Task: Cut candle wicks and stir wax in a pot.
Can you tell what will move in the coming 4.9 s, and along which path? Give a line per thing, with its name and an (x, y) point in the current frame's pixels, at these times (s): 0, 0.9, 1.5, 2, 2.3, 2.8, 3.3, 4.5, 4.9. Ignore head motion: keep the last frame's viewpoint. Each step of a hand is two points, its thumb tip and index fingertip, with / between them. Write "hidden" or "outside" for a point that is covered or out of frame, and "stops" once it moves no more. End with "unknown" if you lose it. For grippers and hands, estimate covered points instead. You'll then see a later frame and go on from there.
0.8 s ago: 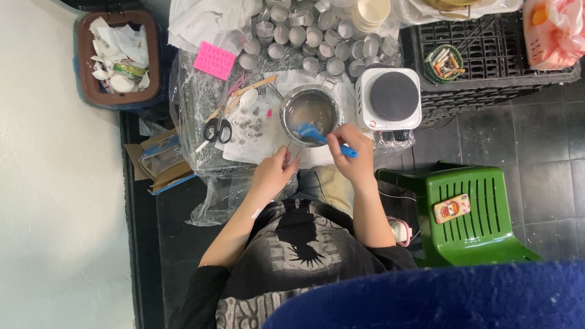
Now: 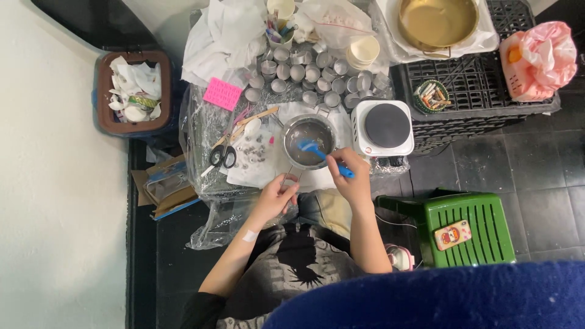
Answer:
blue silicone spatula: (326, 158) (338, 162) (338, 158) (336, 166) (337, 167) (335, 157) (337, 166) (341, 157) (342, 162)
right hand: (329, 157)/(333, 158) (345, 152)/(345, 158) (343, 152)/(346, 156) (341, 157)/(342, 163) (342, 156)/(342, 161) (340, 152)/(342, 156) (346, 155)/(341, 162) (350, 151)/(347, 156) (352, 154)/(349, 161)

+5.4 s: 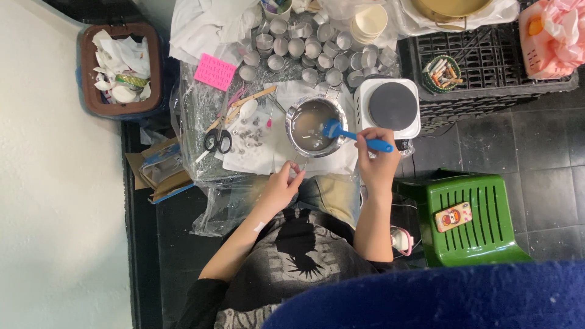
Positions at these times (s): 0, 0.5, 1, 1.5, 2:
blue silicone spatula: (356, 138) (345, 115) (325, 131) (339, 147) (331, 145)
right hand: (360, 135)/(369, 137) (349, 116)/(353, 111) (328, 135)/(331, 132) (339, 147)/(349, 147) (331, 146)/(341, 147)

